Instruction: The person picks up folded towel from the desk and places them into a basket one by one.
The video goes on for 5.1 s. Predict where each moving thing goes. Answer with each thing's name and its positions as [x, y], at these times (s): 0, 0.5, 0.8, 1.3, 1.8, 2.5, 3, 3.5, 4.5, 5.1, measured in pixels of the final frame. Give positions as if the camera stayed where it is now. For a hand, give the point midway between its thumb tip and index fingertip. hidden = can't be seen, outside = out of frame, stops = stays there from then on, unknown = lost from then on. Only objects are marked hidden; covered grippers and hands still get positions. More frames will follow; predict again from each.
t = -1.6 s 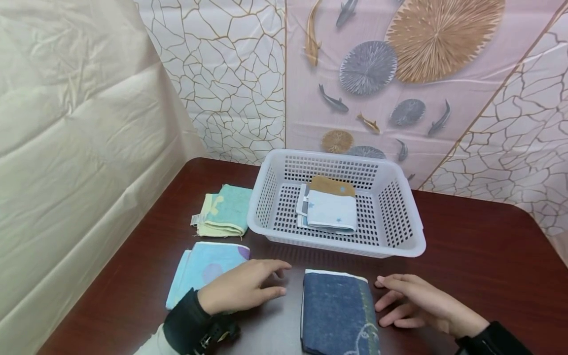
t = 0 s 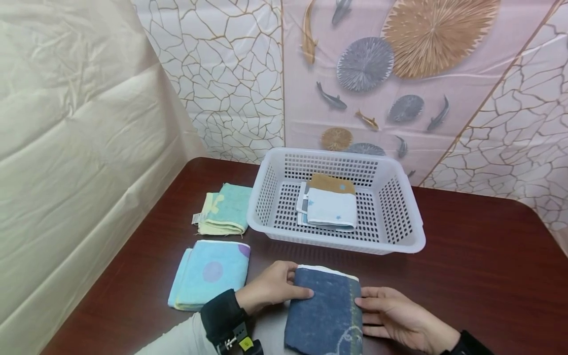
dark blue folded towel: [325, 311] [327, 312] [327, 312] [329, 313] [329, 314] [331, 313] [334, 312] [336, 308] [338, 281] [339, 264]
left hand: [317, 284] [326, 288] [327, 287] [326, 282] [327, 285] [328, 283] [329, 280] [331, 270] [330, 239] [330, 226]
right hand: [362, 296] [353, 295] [349, 295] [347, 294] [349, 293] [352, 290] [357, 285] [358, 279] [358, 256] [358, 242]

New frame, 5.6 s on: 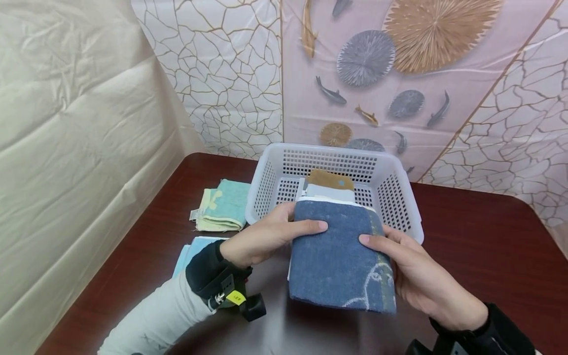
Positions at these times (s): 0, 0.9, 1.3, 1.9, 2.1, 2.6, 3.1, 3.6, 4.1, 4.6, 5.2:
dark blue folded towel: [341, 254] [344, 227] [348, 220] [349, 210] [347, 206] [346, 198] [342, 187] [340, 186] [338, 185] [337, 182] [340, 177]
left hand: [331, 217] [337, 197] [338, 192] [339, 186] [339, 183] [337, 176] [333, 168] [331, 166] [328, 166] [327, 165] [329, 160]
right hand: [361, 233] [365, 210] [367, 205] [367, 191] [367, 189] [362, 181] [358, 172] [357, 170] [354, 170] [354, 167] [356, 163]

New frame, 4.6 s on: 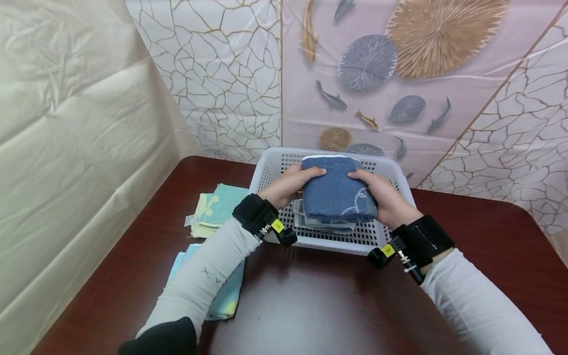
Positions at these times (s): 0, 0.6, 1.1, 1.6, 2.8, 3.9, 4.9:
left hand: [327, 170] [328, 165] [328, 163] [326, 163] [320, 176] [316, 166] [294, 135]
right hand: [354, 172] [356, 168] [355, 166] [354, 164] [349, 184] [358, 185] [384, 161]

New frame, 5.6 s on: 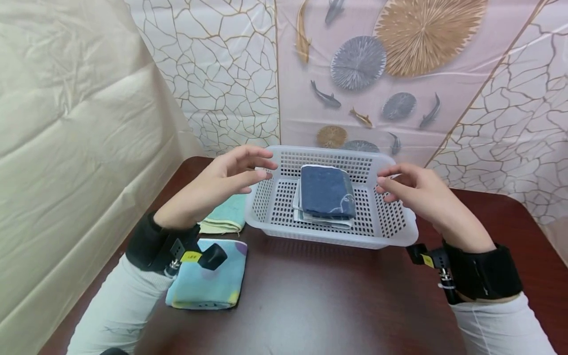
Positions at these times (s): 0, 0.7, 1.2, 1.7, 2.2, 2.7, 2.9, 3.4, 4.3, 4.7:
left hand: [275, 167] [277, 215] [283, 237] [263, 231] [217, 216] [202, 216] [205, 223] [214, 235] [214, 252] [220, 253]
right hand: [382, 178] [376, 215] [375, 221] [377, 226] [370, 232] [368, 235] stops

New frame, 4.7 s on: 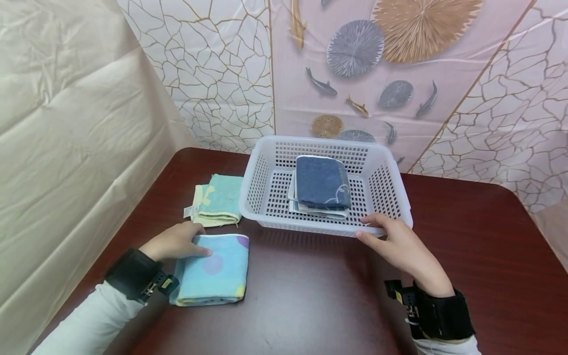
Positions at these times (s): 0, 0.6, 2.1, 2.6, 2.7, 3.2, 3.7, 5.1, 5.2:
light blue folded towel with purple dots: [211, 270] [231, 274] [292, 285] [308, 291] [310, 292] stops
left hand: [215, 246] [233, 249] [289, 256] [306, 260] [308, 261] [310, 262] [292, 257] [280, 274] [281, 274]
right hand: [362, 227] [363, 227] [363, 228] [364, 229] [364, 230] [366, 223] [404, 216] [367, 278] [364, 279]

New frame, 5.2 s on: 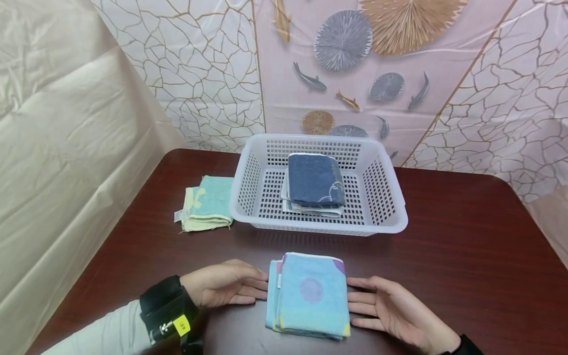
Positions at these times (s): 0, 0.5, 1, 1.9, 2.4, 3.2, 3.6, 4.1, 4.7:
light blue folded towel with purple dots: [309, 295] [305, 297] [305, 301] [306, 302] [307, 300] [314, 290] [316, 285] [323, 265] [329, 226]
left hand: [274, 277] [289, 281] [306, 283] [303, 283] [302, 278] [307, 265] [307, 256] [312, 238] [316, 206]
right hand: [359, 278] [336, 281] [326, 286] [328, 285] [330, 284] [341, 276] [345, 270] [354, 253] [358, 216]

